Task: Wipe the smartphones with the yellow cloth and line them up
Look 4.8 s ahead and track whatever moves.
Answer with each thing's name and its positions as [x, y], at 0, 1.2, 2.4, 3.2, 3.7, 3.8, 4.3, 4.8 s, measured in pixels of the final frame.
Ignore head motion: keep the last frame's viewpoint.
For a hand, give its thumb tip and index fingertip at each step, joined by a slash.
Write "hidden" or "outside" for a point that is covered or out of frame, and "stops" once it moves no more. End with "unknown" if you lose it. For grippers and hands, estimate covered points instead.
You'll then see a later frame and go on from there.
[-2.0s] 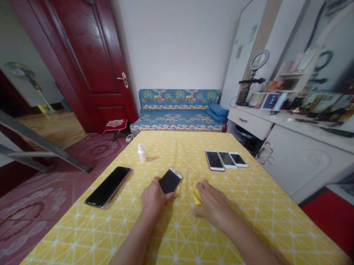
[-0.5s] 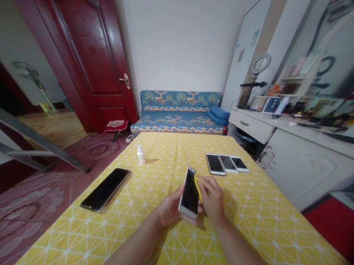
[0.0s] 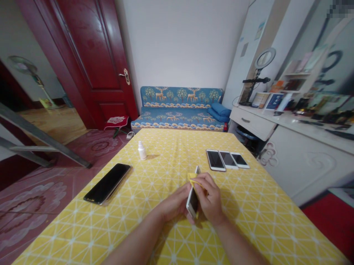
yellow cloth: [192, 178] [193, 178] [198, 182] [169, 194] [200, 182] [204, 179] [191, 184] [185, 213]
white smartphone with white back: [193, 194] [186, 181] [183, 192] [174, 182] [187, 193] [189, 194] [182, 194] [165, 176]
left hand: [192, 186]/[200, 185] [181, 179]/[185, 173] [179, 182]/[198, 193] [168, 174]/[181, 180] [183, 182]/[196, 203] [185, 183]/[196, 204] [182, 179]/[184, 183] [161, 174]/[159, 170]
right hand: [197, 184]/[191, 182] [199, 183]/[196, 183] [202, 179]/[198, 172] [174, 205]/[166, 206] [204, 177]/[202, 172] [208, 176]/[206, 171] [191, 189]/[190, 179] [187, 194]/[187, 205]

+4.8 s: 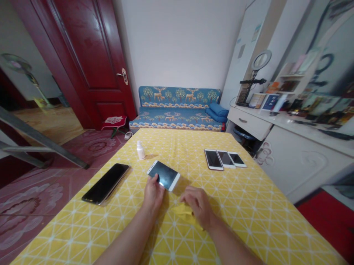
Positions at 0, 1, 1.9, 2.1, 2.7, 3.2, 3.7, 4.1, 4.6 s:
yellow cloth: [184, 211] [186, 225] stops
white smartphone with white back: [164, 175] [215, 188] [217, 183] [216, 180] [218, 177] stops
white smartphone with dark red edge: [213, 160] [213, 160] [213, 160] [211, 156] [211, 153] stops
left hand: [160, 174]/[157, 169] [186, 185]/[188, 178] [188, 187]/[190, 181] stops
right hand: [186, 193]/[185, 204] [207, 195]/[216, 184] [211, 189]/[221, 178] [211, 187]/[220, 177] [221, 172]/[229, 167] [218, 166]/[223, 162] [230, 164]/[239, 164] [227, 162]/[236, 161] [211, 189]/[212, 175]

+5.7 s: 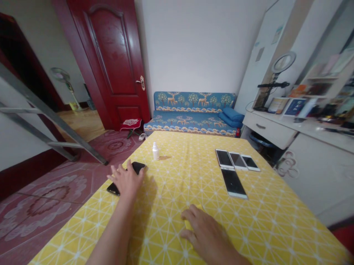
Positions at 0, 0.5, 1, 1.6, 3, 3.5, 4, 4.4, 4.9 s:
yellow cloth: hidden [190, 221] [214, 196] [187, 204] [191, 203] [197, 199] [210, 198] [233, 189] [229, 186]
black smartphone: [129, 175] [132, 174] [189, 189] [194, 186] hidden [189, 185] [200, 192] [207, 202] [210, 209]
left hand: [141, 167]/[130, 160] [138, 176]/[125, 164] [189, 186]/[193, 186] [187, 181]/[204, 195] unknown
right hand: [184, 236]/[182, 222] [200, 235]/[196, 233] [217, 192]/[215, 188] [190, 215]/[180, 211] [199, 214]/[188, 204] [206, 208]/[197, 206] [211, 199]/[209, 198] [234, 189]/[233, 185] [230, 189]/[227, 184]

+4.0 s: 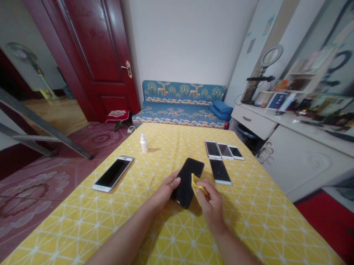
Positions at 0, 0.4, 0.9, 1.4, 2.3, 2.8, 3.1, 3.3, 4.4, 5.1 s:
yellow cloth: [197, 187] [219, 177] [215, 175] [204, 179] [173, 197] [201, 175] [178, 188] [167, 201] [173, 228] [173, 228]
black smartphone: [188, 182] [194, 191] [196, 198] [182, 188] [177, 179] [186, 196] hidden hidden [225, 164] [234, 173]
left hand: [183, 178]/[186, 172] [188, 183]/[194, 178] [196, 212]/[204, 182] [177, 178]/[201, 186] [174, 172]/[194, 182] [183, 176]/[200, 203] unknown
right hand: [198, 188]/[196, 187] [220, 177]/[219, 174] [217, 178]/[214, 173] [206, 180]/[202, 178] [180, 209]/[167, 201] [203, 180]/[200, 166] [180, 201]/[173, 185] [175, 214]/[162, 206] [216, 177]/[232, 162] [235, 176]/[240, 172]

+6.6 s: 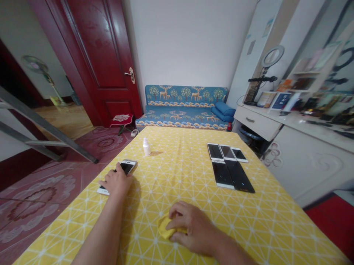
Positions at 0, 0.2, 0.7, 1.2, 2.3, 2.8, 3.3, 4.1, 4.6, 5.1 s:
yellow cloth: [167, 227] [167, 227] [166, 224] [184, 197] [192, 182] [196, 184] [174, 200] [194, 185] [207, 183] [202, 184]
white smartphone with pink back: [121, 174] [122, 173] [140, 176] [161, 173] [187, 191] [189, 205] [182, 185] [184, 190] [186, 201] [179, 197]
left hand: [129, 171]/[118, 164] [131, 171]/[116, 165] [150, 178]/[136, 165] [161, 166]/[165, 168] [185, 179]/[196, 186] [192, 184]/[201, 200] [176, 175]/[191, 188] [184, 181]/[187, 176] [190, 191]/[196, 185] [180, 185]/[201, 195]
right hand: [173, 242]/[167, 233] [173, 240]/[167, 232] [173, 235]/[168, 230] [187, 192]/[191, 199] [198, 185]/[192, 175] [200, 185]/[194, 177] [181, 208]/[171, 202] [198, 194]/[192, 189] [210, 182]/[208, 178] [205, 182]/[203, 178]

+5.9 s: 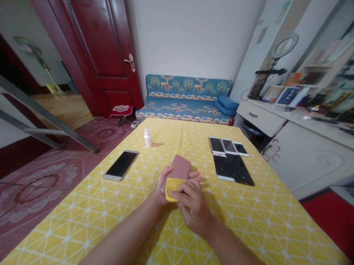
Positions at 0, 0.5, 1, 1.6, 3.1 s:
yellow cloth: [174, 188] [190, 169] [188, 185] hidden [191, 187]
white smartphone with pink back: [178, 175] [183, 193] [165, 166] [193, 173] [259, 172]
left hand: [175, 165]/[193, 170] [188, 172]/[200, 179] [167, 158]/[165, 154] [193, 178]/[188, 159] [179, 166]/[181, 159]
right hand: [180, 197]/[169, 196] [193, 178]/[184, 169] [188, 187]/[185, 182] [187, 189]/[198, 163] [239, 163]/[237, 157]

